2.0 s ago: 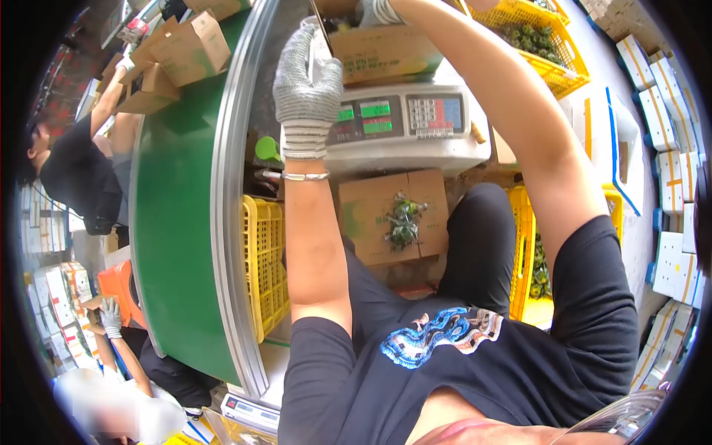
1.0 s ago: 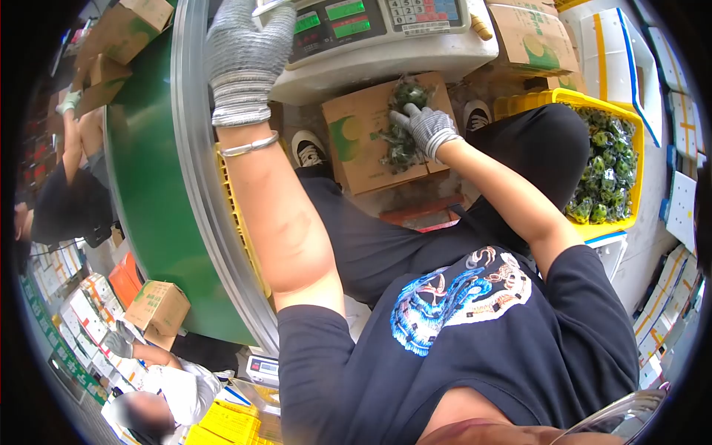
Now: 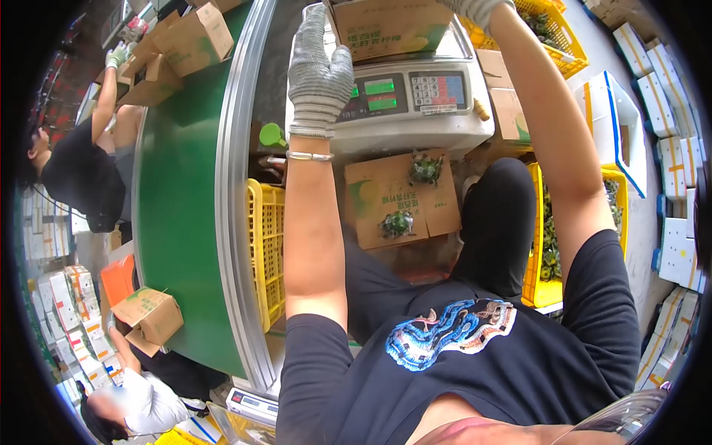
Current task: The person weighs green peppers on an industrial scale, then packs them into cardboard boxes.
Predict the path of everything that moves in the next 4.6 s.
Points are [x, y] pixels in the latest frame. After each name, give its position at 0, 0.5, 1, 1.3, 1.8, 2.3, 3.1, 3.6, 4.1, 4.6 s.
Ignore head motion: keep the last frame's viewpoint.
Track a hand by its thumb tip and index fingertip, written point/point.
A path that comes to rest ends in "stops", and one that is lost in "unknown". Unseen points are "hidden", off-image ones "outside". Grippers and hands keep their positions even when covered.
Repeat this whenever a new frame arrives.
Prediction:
open cardboard box of green fruit: [392, 24] [387, 16] [387, 16] [381, 13] [392, 8] [392, 3] [396, 8] stops
bagged green fruit: [396, 225] [396, 225] [396, 225] [396, 225] [396, 225] [396, 225] [431, 179] outside hidden hidden
bagged green fruit: hidden hidden hidden hidden hidden hidden hidden hidden [453, 121] [390, 198]

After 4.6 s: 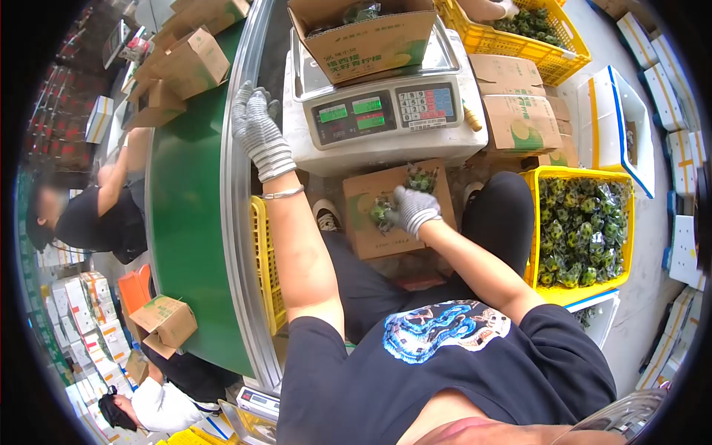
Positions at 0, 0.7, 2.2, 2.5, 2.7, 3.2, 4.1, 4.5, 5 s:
open cardboard box of green fruit: [365, 39] [364, 23] [177, 155] stops
folding cardboard box with green print: [398, 209] [398, 209] [398, 209] [398, 209] [403, 209] [397, 206] [412, 204] [419, 204] [426, 212]
bagged green fruit: [421, 179] [421, 179] [420, 189] [398, 192] [427, 191] [465, 179] [533, 99] stops
bagged green fruit: [384, 211] [385, 213] [385, 213] [383, 206] [413, 206] [448, 192] [520, 115] stops
left hand: [257, 93]/[250, 84] [317, 23]/[319, 24] [212, 180]/[197, 184] [362, 217]/[348, 216] [379, 228]/[355, 223] [367, 220]/[354, 215] [356, 231]/[346, 216] [374, 233]/[369, 213] [401, 233]/[383, 213]
right hand: [391, 209]/[401, 198] [409, 38]/[392, 4] [391, 223]/[404, 178] [379, 214]/[381, 200] [407, 216]/[413, 192] [445, 192]/[456, 174] [442, 173]/[454, 158] [445, 168]/[457, 159] [444, 218]/[443, 171]

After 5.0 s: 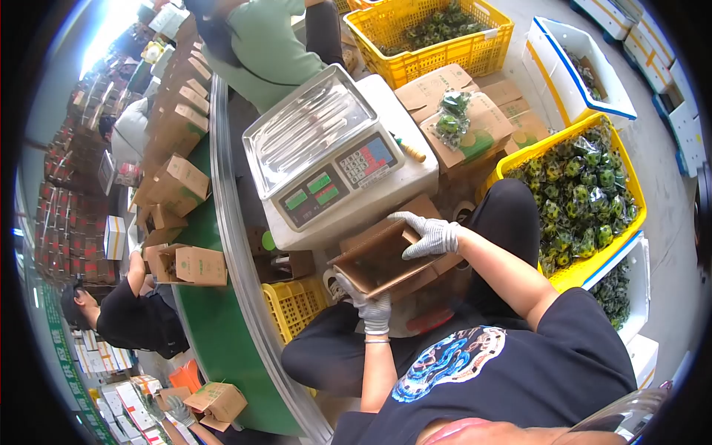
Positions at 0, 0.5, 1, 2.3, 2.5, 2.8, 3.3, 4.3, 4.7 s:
folding cardboard box with green print: [384, 258] [393, 252] [385, 264] [409, 255] [410, 244] [443, 225] [541, 178] [595, 255] [587, 258]
handful of bagged green fruit: hidden hidden hidden hidden hidden hidden hidden [590, 308] [628, 310]
left hand: [382, 280]/[359, 269] [392, 289]/[387, 278] [364, 274]/[338, 269] [406, 273]/[388, 232] [385, 259]/[354, 224] [448, 252]/[423, 215] [529, 219]/[521, 180] [575, 226]/[581, 226] [569, 226]/[570, 224]
right hand: [405, 257]/[394, 215] [414, 275]/[404, 247] [400, 262]/[382, 237] [437, 124]/[445, 116] [449, 123]/[441, 103] [476, 242]/[474, 219] [582, 322]/[600, 317] [589, 322]/[596, 302] [619, 308]/[630, 303]

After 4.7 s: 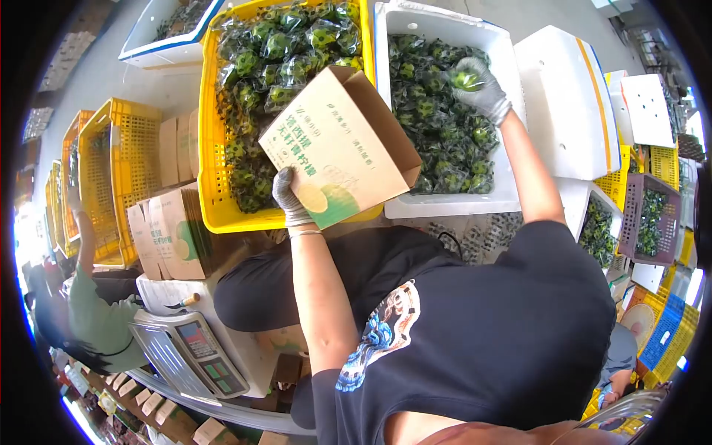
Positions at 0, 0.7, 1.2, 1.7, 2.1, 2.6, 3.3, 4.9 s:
folding cardboard box with green print: [339, 147] [303, 141] [306, 143] [305, 143] [304, 146] [327, 147] [163, 303] [171, 388]
handful of bagged green fruit: [465, 80] [306, 141] [308, 137] hidden hidden hidden hidden hidden
bunch of bagged green fruit: hidden [419, 112] [419, 112] [433, 130] [425, 148] [401, 90] [116, 274] [169, 398]
left hand: [281, 171]/[291, 150] [258, 185]/[268, 156] [259, 186]/[272, 156] [257, 188]/[267, 159] [259, 188]/[269, 156] [270, 188]/[278, 158] [191, 356]/[166, 330] unknown
right hand: [453, 95]/[456, 72] [418, 126]/[433, 98] [412, 108]/[426, 101] [429, 118]/[427, 121] [420, 132]/[412, 137] [399, 100]/[374, 77] [248, 340]/[198, 320] unknown

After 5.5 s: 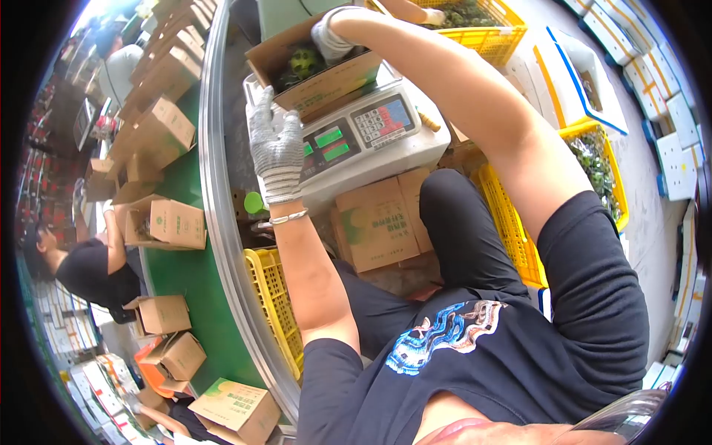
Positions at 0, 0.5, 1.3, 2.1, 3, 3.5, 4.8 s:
bagged green fruit: hidden [356, 111] [389, 207] [384, 222] stops
bagged green fruit: hidden hidden [541, 198] [573, 194] [329, 55] [329, 55] hidden
left hand: [289, 117]/[271, 93] [334, 101]/[344, 91] [408, 212]/[387, 198] [254, 130]/[240, 122] [259, 115]/[220, 105] [253, 108]/[222, 98] [255, 72]/[266, 83]
right hand: [326, 57]/[330, 51] [387, 140]/[387, 128] [534, 200]/[550, 199] [564, 192]/[574, 182] [430, 70]/[421, 44] [333, 41]/[336, 30] [369, 70]/[344, 21]

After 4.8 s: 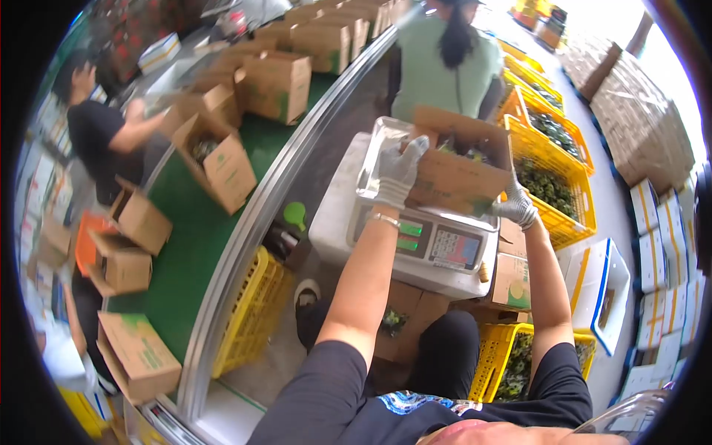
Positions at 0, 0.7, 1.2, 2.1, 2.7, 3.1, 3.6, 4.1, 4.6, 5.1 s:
folding cardboard box with green print: [458, 165] [208, 227] [183, 192] [187, 197] stops
folding cardboard box with green print: [406, 325] [406, 325] [406, 325] [392, 319] [387, 322] [383, 335] [388, 315] [405, 330] [413, 345] [408, 339]
bagged green fruit: [392, 323] [388, 318] [385, 315] [441, 321] [454, 331] [471, 338] [453, 320] hidden hidden hidden
left hand: [421, 138]/[419, 154] [150, 214]/[137, 221] [209, 201]/[165, 202] [304, 248]/[291, 231] [338, 324]/[336, 311] [323, 347]/[323, 323] [331, 322]/[326, 308] [366, 342]/[358, 323] [379, 357]/[371, 330] [389, 347]/[380, 326]
right hand: [486, 207]/[499, 155] [223, 280]/[240, 226] [364, 333]/[367, 306] [439, 318]/[448, 314] [448, 336]/[449, 324] [467, 351]/[469, 329] [450, 326]/[456, 303] [460, 310]/[467, 297] [461, 317]/[464, 301] [433, 334]/[454, 300]

